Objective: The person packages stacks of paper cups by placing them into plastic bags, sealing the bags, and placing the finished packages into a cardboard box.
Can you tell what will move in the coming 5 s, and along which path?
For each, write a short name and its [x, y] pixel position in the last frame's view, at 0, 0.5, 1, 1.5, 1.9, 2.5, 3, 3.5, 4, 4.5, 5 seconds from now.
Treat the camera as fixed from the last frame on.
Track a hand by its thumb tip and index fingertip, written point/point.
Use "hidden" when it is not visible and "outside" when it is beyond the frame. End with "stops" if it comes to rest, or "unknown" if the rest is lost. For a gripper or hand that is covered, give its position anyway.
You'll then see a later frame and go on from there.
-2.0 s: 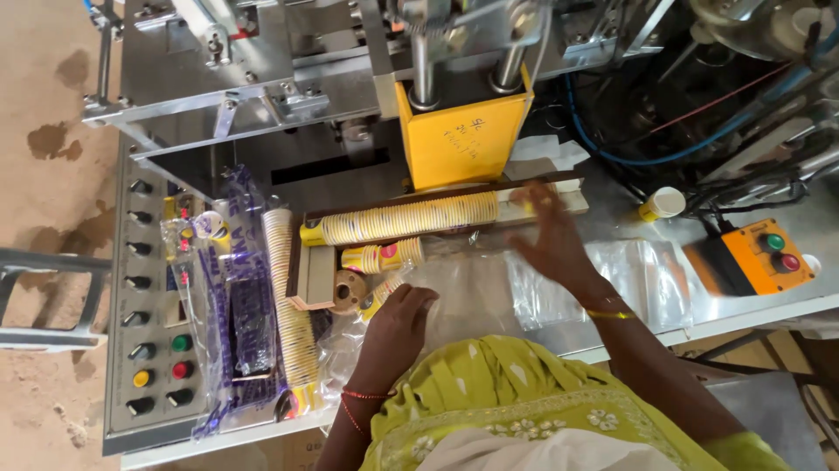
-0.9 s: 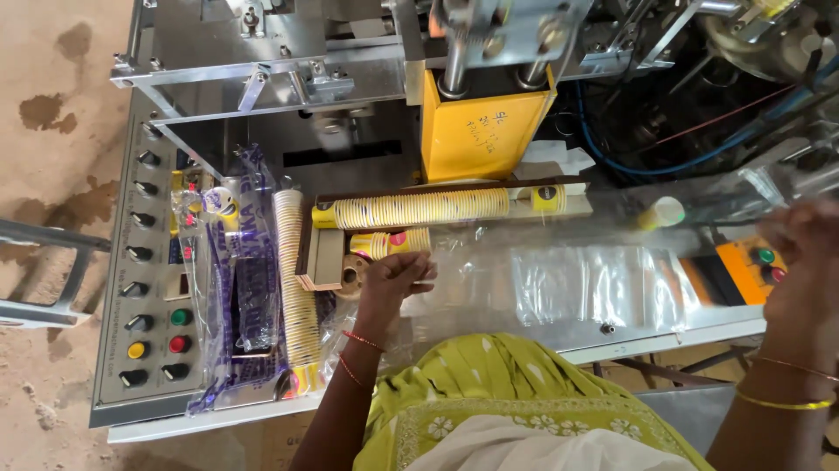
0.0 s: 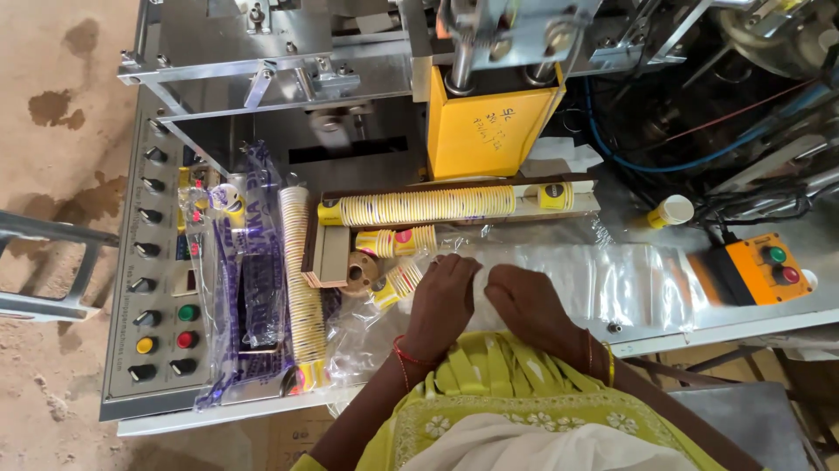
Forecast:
long stack of yellow paper cups: [419, 205] [419, 205] [419, 205] [419, 205] [419, 205] [455, 244] [507, 287] [508, 306] [532, 357] [521, 343] [545, 372]
clear plastic bag: [492, 255] [481, 267] [481, 259] [488, 282] [446, 269] [403, 308] [430, 286] [467, 157] [485, 282] [511, 328] [556, 336]
left hand: [472, 273]/[476, 267] [462, 255]/[463, 251] [472, 280]/[461, 239] [480, 273]/[485, 263] [401, 226]/[401, 227] [385, 225]/[387, 223] [407, 117]/[409, 111] [499, 237]/[525, 229] [598, 373]/[625, 353] [698, 398]/[740, 382] [523, 323]/[530, 287]
right hand: [489, 288]/[497, 292] [475, 285]/[482, 258] [493, 272]/[491, 244] [495, 271]/[499, 274] [508, 228]/[518, 226] [507, 279]/[500, 240] [493, 215]/[471, 108] [519, 264]/[502, 221] [595, 433]/[550, 356] [608, 344]/[626, 282] [657, 274]/[671, 277]

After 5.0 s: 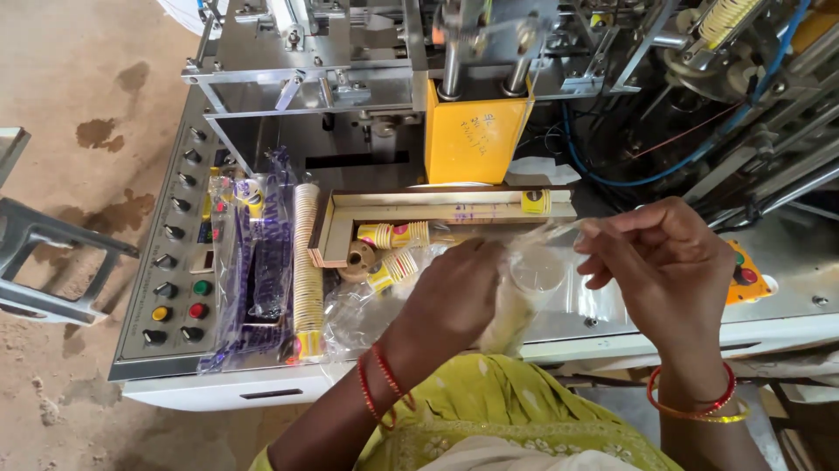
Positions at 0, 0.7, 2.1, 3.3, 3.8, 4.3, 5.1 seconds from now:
long stack of yellow paper cups: [514, 307] [511, 309] [490, 316] [225, 419] hidden hidden hidden
clear plastic bag: [524, 281] [521, 298] [490, 304] [207, 388] hidden hidden hidden
long stack of yellow paper cups with pink logo: [307, 271] [307, 271] [307, 271] [307, 271] [307, 271] [307, 271] [284, 252]
yellow paper cup with dark logo: [536, 201] [536, 201] [536, 201] [536, 201] [536, 201] [536, 201] [379, 202]
left hand: [499, 276]/[505, 247] [512, 293]/[547, 277] [475, 285]/[475, 303] [245, 398]/[173, 348] outside [288, 327]/[263, 315] [301, 306]/[259, 288]
right hand: [599, 226]/[610, 228] [572, 294]/[541, 273] [503, 286]/[504, 286] unknown

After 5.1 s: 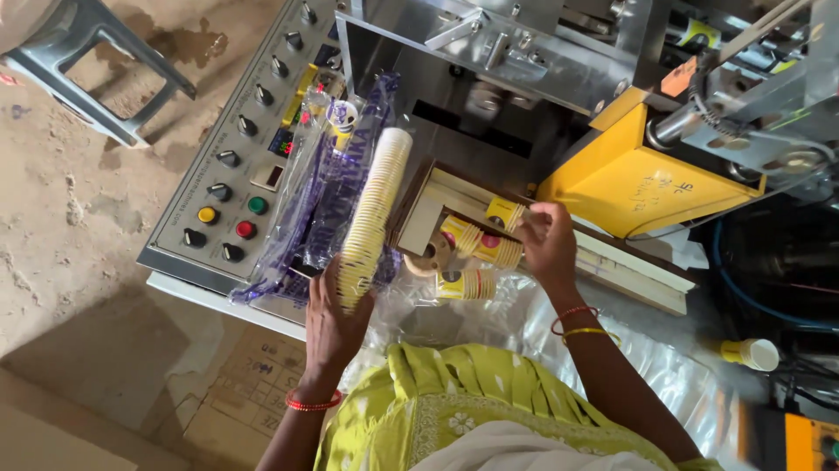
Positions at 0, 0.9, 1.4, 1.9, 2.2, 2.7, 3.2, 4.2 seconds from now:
long stack of yellow paper cups with pink logo: [371, 220] [377, 211] [387, 212] [380, 209] [459, 241] [595, 376] outside [569, 336]
clear plastic sleeve: [371, 220] [370, 202] [378, 203] [371, 200] [448, 229] [559, 324] [620, 340] [537, 297]
yellow paper cup with dark logo: [505, 213] [442, 183] stops
short cup stack with pink logo: [481, 243] [540, 241] [469, 197] [480, 199] stops
left hand: [369, 295]/[332, 256] [374, 303]/[335, 261] [377, 305]/[337, 262] [380, 295]/[340, 257] [397, 324]/[370, 278] [508, 385]/[514, 310] [708, 448]/[699, 431] [486, 336]/[483, 297]
right hand: [516, 222]/[535, 207] [567, 263]/[575, 255] [505, 235]/[522, 218] [478, 286]/[493, 253] [590, 247]/[607, 223] [765, 381]/[769, 373] outside/[809, 458] [720, 381]/[738, 368]

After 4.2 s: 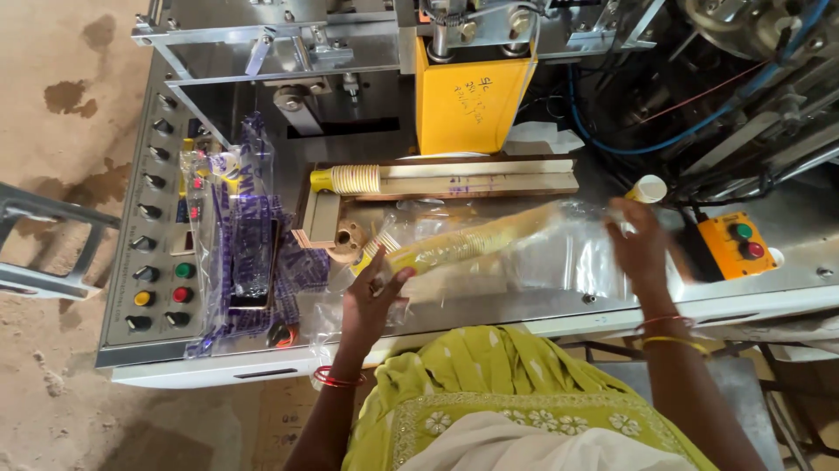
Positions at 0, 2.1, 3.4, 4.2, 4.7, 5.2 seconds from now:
long stack of yellow paper cups with pink logo: [465, 242] [478, 239] [503, 235] [502, 230] [488, 230] [465, 231]
clear plastic sleeve: [465, 245] [85, 340] [263, 290] [258, 307] stops
short stack of yellow paper cups: [374, 255] [374, 255] [388, 252] [636, 199] [585, 214] [564, 201]
left hand: [399, 275]/[387, 249] [70, 376]/[55, 379] [378, 290]/[357, 260] [447, 295]/[432, 262] [421, 275]/[410, 239] [435, 259]/[432, 223]
right hand: [602, 220]/[609, 203] [543, 221]/[545, 196] [413, 251]/[409, 224] [659, 205]/[667, 185] [579, 223]/[588, 199] [502, 242]/[499, 208]

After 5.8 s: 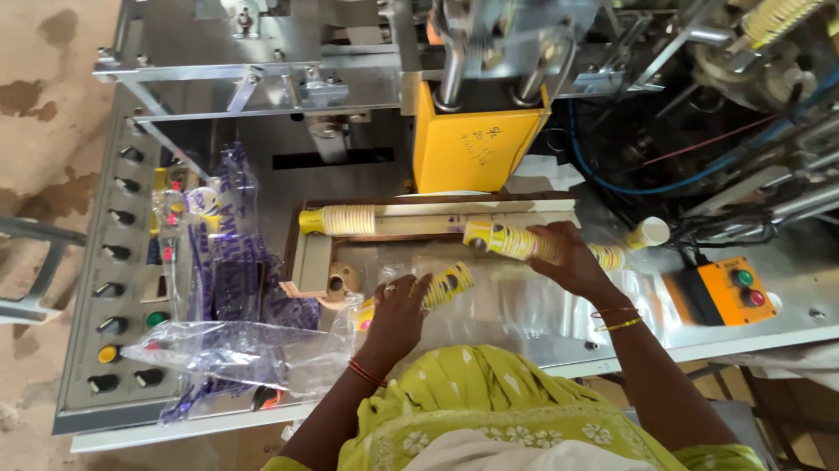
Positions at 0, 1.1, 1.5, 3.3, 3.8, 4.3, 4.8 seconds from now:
tall stack of pale yellow paper cups: hidden hidden hidden outside outside outside [473, 191]
left hand: [425, 312]/[428, 275] [377, 267]/[378, 254] [378, 280]/[377, 267] unknown
right hand: [529, 266]/[530, 230] [433, 222]/[431, 214] [425, 214]/[436, 196] outside outside outside [449, 194]/[449, 193]

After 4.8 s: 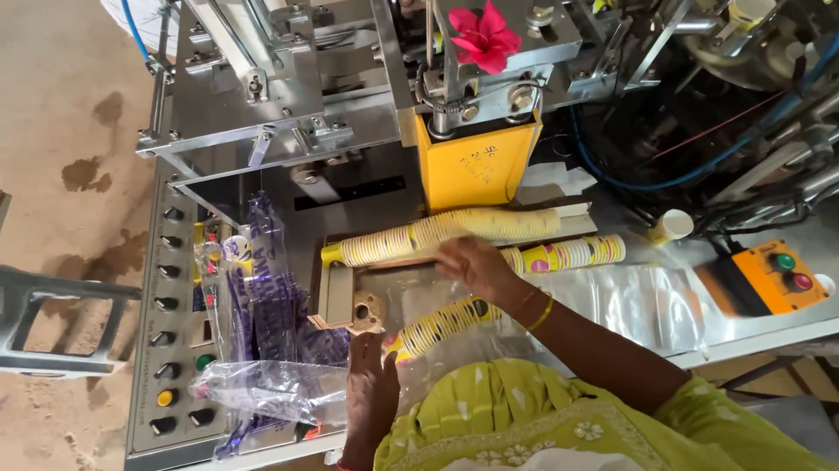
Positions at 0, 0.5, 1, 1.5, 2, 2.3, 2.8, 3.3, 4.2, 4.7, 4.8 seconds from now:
yellow paper cup with dark logo: [332, 254] [332, 254] [332, 254] [332, 254] [332, 254] [332, 254] [350, 229] [374, 196] [354, 135] [374, 161] [368, 192]
short cup stack with pink logo: [367, 249] [367, 249] [367, 249] [367, 249] [367, 249] [367, 249] [375, 264] [404, 221] [392, 189] [403, 201] [398, 224]
tall stack of pale yellow paper cups: [488, 225] [489, 233] [486, 240] [477, 242] [477, 242] [477, 242] [449, 257] [493, 321] [488, 334] [495, 329] [491, 323]
clear plastic bag: [439, 298] [439, 298] [439, 298] [437, 301] [380, 336] [384, 343] [376, 331] [386, 330] [314, 254] [343, 161] [365, 220]
left hand: [393, 355]/[382, 333] [402, 342]/[403, 328] [399, 346]/[399, 331] [399, 323]/[398, 311] [371, 329]/[373, 316] [365, 332]/[357, 310] [351, 283]/[348, 289] [386, 255]/[385, 239] [289, 179]/[298, 152] [464, 347]/[482, 337] [486, 402]/[508, 395]
right hand: [461, 236]/[462, 234] [537, 233]/[535, 213] [519, 249]/[515, 215] [472, 292]/[470, 257] [407, 316]/[399, 288] [410, 302]/[409, 294] [472, 276]/[466, 237] [406, 243]/[395, 193] [398, 275]/[376, 163] [499, 354]/[475, 312] [519, 451]/[484, 373]

